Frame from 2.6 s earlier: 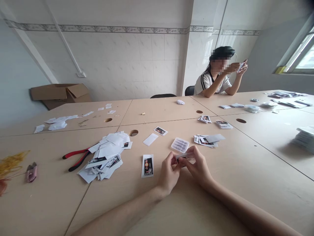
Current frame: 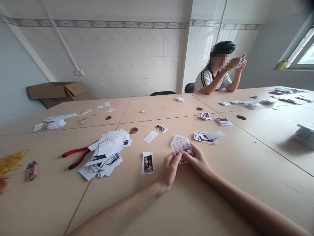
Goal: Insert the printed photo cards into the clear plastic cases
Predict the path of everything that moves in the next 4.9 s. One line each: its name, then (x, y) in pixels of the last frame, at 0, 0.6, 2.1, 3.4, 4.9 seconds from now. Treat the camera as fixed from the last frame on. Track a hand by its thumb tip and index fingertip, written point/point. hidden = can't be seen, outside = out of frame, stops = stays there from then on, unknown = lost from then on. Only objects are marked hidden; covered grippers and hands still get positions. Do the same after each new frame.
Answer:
clear plastic case with photo card: (184, 150) (183, 150) (179, 151) (175, 151) (177, 152)
left hand: (182, 154)/(187, 152) (177, 152)/(183, 152) (173, 148)/(185, 159) (165, 148)/(173, 151) (168, 148)/(177, 155)
right hand: (182, 151)/(181, 149) (181, 152)/(182, 154) (185, 146)/(183, 157) (180, 158)/(177, 160) (183, 162)/(176, 165)

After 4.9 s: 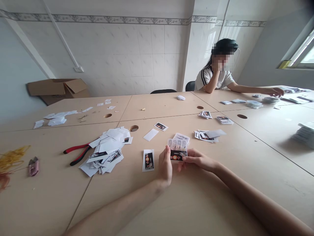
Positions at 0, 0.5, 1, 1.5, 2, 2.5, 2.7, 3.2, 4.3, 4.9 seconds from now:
clear plastic case with photo card: (178, 149) (178, 149) (180, 149) (188, 146) (183, 153) (183, 146) (186, 149) hidden (255, 142) (255, 142)
clear plastic case: (182, 138) (182, 138) (182, 138) (182, 138) (182, 138) (182, 138) (182, 138) (182, 138) (180, 153) (177, 157)
left hand: (169, 146)/(177, 152) (169, 146)/(177, 151) (172, 147)/(180, 154) (185, 154)/(179, 146) (181, 149)/(182, 150) (179, 149)/(178, 152) (182, 151)/(182, 153) (180, 151)/(181, 149) (183, 161)/(177, 145) (181, 149)/(183, 145)
right hand: (184, 159)/(177, 162) (184, 159)/(177, 162) (186, 145)/(180, 160) (190, 140)/(187, 141) (187, 145)/(183, 145) (178, 157)/(185, 134) (183, 154)/(186, 132) unknown

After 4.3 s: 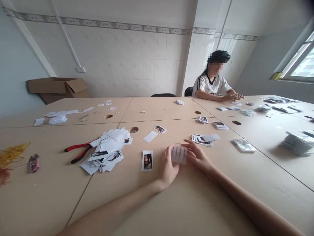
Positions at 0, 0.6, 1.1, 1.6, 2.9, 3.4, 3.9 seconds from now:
clear plastic case: (179, 154) (175, 157) (178, 155) (180, 163) stops
left hand: (181, 162)/(176, 147) (179, 150)/(182, 146) (180, 153)/(174, 146) (178, 158)/(179, 149) unknown
right hand: (186, 155)/(184, 141) (186, 158)/(182, 142) (186, 154)/(185, 151) (179, 170)/(173, 157) (113, 172)/(111, 165) (114, 166)/(114, 165) (116, 150)/(114, 153)

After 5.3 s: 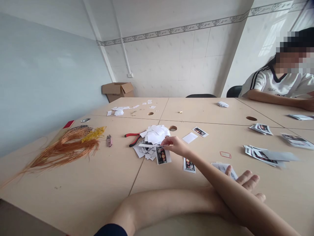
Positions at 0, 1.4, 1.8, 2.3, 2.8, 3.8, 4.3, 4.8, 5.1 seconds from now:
printed photo card: (162, 155) (284, 178) (250, 187) (248, 183) (248, 171) (229, 159) (227, 158) stops
white backing paper: (168, 157) (284, 183) (256, 192) (256, 187) (254, 175) (276, 150) (186, 134) (151, 131) (151, 131)
left hand: (259, 214)/(261, 197) (232, 167)/(242, 168) (248, 178)/(259, 169) (246, 175)/(250, 174) (247, 173)/(250, 175) (233, 160)/(223, 155) unknown
right hand: (164, 148)/(162, 147) (269, 157)/(262, 158) (250, 171)/(248, 165) (253, 169)/(250, 163) (259, 163)/(255, 158) (295, 155)/(294, 154) (197, 139)/(197, 137) (203, 134)/(202, 125) (237, 160)/(239, 152)

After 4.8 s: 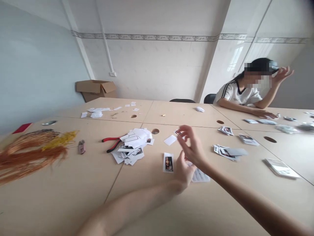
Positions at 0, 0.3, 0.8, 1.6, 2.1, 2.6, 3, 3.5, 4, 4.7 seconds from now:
clear plastic case: (200, 175) (200, 175) (200, 175) (200, 160) (206, 159) (203, 166) (205, 168) (205, 163) stops
printed photo card: (198, 159) (198, 159) (206, 161) (224, 155) (223, 162) (226, 164) (217, 163) (222, 160) (214, 163) (214, 162)
left hand: (197, 161)/(192, 154) (199, 157)/(195, 156) (203, 159)/(203, 159) (213, 171)/(200, 149) (211, 174)/(203, 151) (215, 178)/(212, 154) (212, 181)/(210, 153) (213, 175)/(207, 151) (217, 178)/(214, 156) (218, 178)/(215, 157)
right hand: (179, 139)/(178, 131) (207, 160)/(208, 154) (208, 163)/(210, 164) (226, 153)/(226, 155) (218, 160)/(220, 163) (224, 161)/(223, 164) (214, 161)/(214, 163) (217, 158)/(219, 161) (210, 161)/(209, 163) (210, 161)/(210, 162)

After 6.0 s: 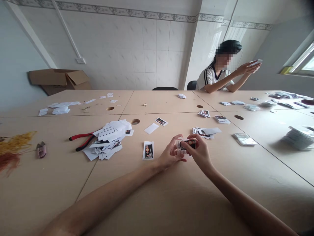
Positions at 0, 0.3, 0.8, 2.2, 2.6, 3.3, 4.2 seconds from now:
clear plastic case: (182, 147) (182, 148) (182, 148) (179, 141) (161, 133) stops
printed photo card: (188, 144) (187, 145) (188, 144) (176, 133) (156, 126) (153, 127) (154, 128)
clear plastic case: hidden hidden hidden (240, 174) (208, 162) (169, 118) (170, 118)
left hand: (187, 155)/(184, 136) (188, 157)/(187, 138) (188, 155)/(188, 138) (179, 141)/(178, 137) (165, 136)/(157, 128) (161, 138)/(155, 130) (163, 139)/(155, 129)
right hand: (183, 142)/(188, 140) (183, 143)/(187, 140) (184, 143)/(188, 140) (236, 178)/(238, 167) (205, 161)/(204, 147) (166, 118)/(170, 115) (176, 133)/(175, 123)

